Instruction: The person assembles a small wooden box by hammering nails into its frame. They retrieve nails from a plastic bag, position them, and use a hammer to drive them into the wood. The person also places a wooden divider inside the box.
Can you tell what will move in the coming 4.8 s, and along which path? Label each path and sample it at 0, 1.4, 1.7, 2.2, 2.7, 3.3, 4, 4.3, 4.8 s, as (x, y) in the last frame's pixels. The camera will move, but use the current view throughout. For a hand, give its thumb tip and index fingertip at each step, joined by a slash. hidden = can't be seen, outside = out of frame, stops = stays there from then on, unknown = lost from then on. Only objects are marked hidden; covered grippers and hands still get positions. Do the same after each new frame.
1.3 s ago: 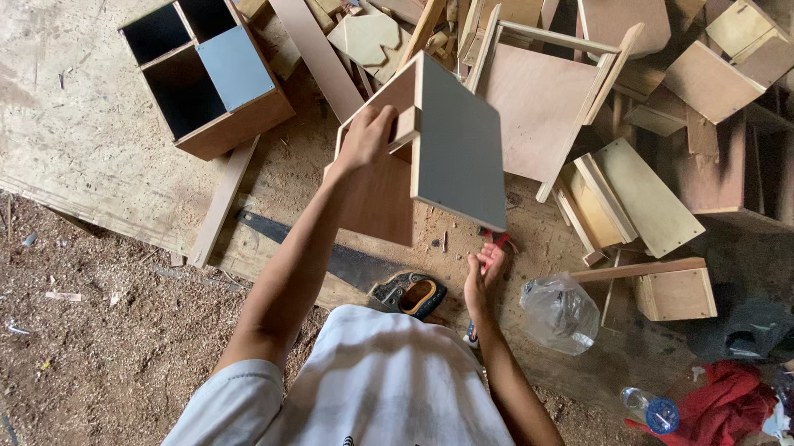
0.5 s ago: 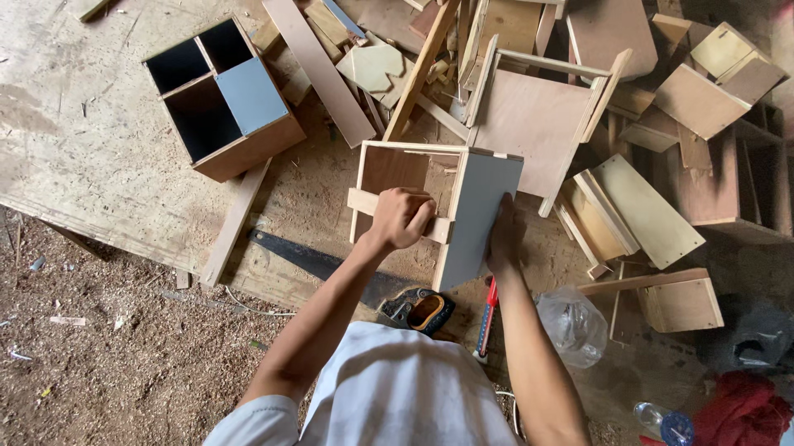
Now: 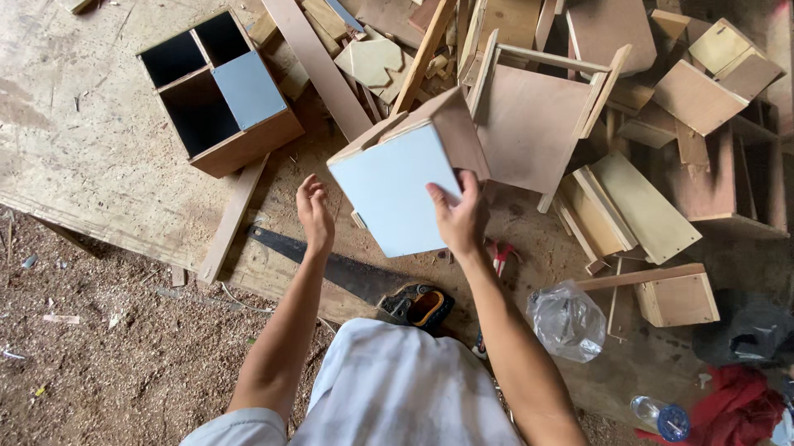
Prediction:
small wooden box frame with a grey-blue panel: (409, 171) (385, 165) (391, 162) (384, 164) (387, 163) (423, 169) (439, 163) (410, 160) (405, 178)
long narrow plywood strip: (233, 217) (233, 217) (233, 217) (233, 217) (257, 195) (254, 208) (278, 199) (293, 200) (305, 190)
left hand: (316, 189)/(316, 174) (334, 184)/(341, 170) (339, 174)/(345, 165) (277, 219)/(251, 207) (286, 232)/(257, 226) (306, 216)/(308, 223) (361, 211)/(365, 216) (370, 212)/(375, 213) (385, 216)/(384, 223)
right hand: (430, 185)/(447, 183) (399, 227)/(403, 224) (395, 227)/(399, 220) (396, 228)/(402, 220) (393, 232)/(404, 220) (501, 158)/(495, 186) (492, 189)/(478, 191) (441, 179)/(431, 184) (488, 197)/(479, 201)

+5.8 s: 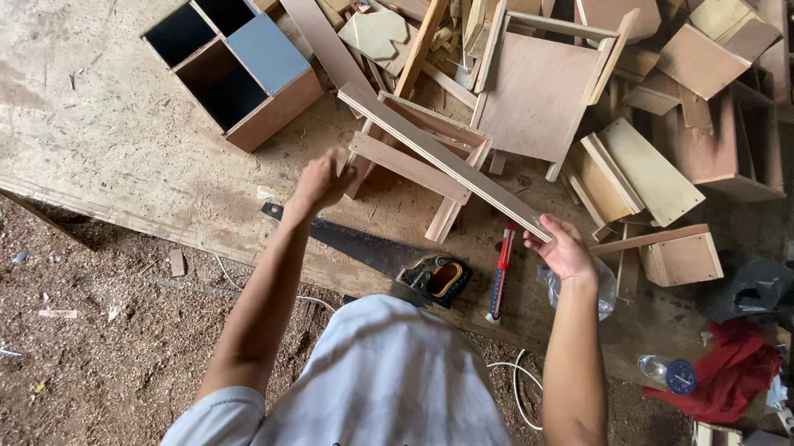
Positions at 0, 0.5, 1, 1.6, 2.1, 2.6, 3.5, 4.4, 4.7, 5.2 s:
long narrow plywood strip: (447, 162) (444, 156) (464, 173) (470, 174) (470, 171) (471, 170) (472, 166) (481, 175) (478, 177) (474, 172)
left hand: (352, 168)/(340, 161) (356, 184)/(353, 202) (355, 179)/(333, 142) (357, 159)/(356, 141) (359, 157)/(353, 136) (367, 162)/(360, 134) (353, 156)/(357, 138) (434, 179)/(433, 142) (433, 186)/(424, 148) (424, 169)/(427, 145)
right hand: (544, 221)/(539, 223) (463, 179)/(486, 160) (483, 187)/(496, 165) (463, 192)/(477, 158) (458, 186)/(463, 160) (436, 181)/(444, 149) (434, 175)/(443, 148) (458, 185)/(451, 155) (456, 188)/(456, 156) (457, 185)/(458, 159)

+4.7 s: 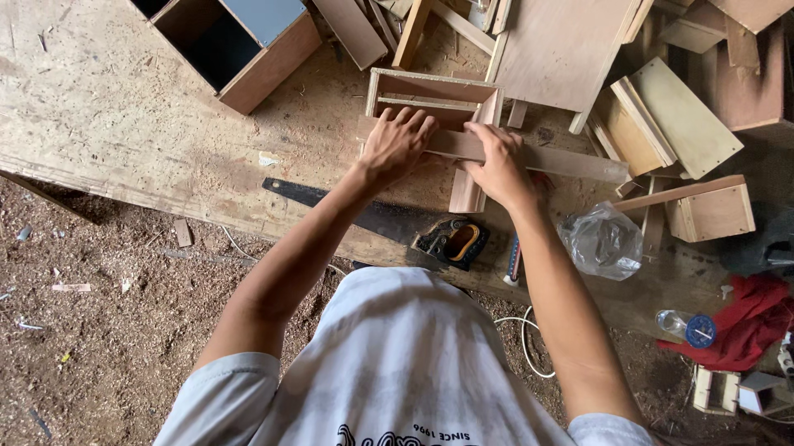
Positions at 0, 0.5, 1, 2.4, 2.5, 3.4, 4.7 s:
long narrow plywood strip: (493, 150) (489, 145) (489, 148) (479, 156) (477, 154) (470, 155) (472, 147)
handsaw with a black and orange handle: (387, 221) (387, 221) (387, 221) (387, 221) (387, 221) (441, 250) (540, 218)
left hand: (442, 161)/(433, 115) (432, 141)/(436, 112) (441, 145)/(436, 112) (463, 131)/(448, 127) (463, 127)/(441, 137) (453, 124)/(423, 144) (468, 134)/(421, 139)
right hand: (467, 163)/(469, 127) (469, 160)/(471, 130) (473, 163)/(474, 134) (454, 167)/(467, 137) (464, 174)/(479, 155) (499, 289)/(499, 277) (533, 328)/(535, 333)

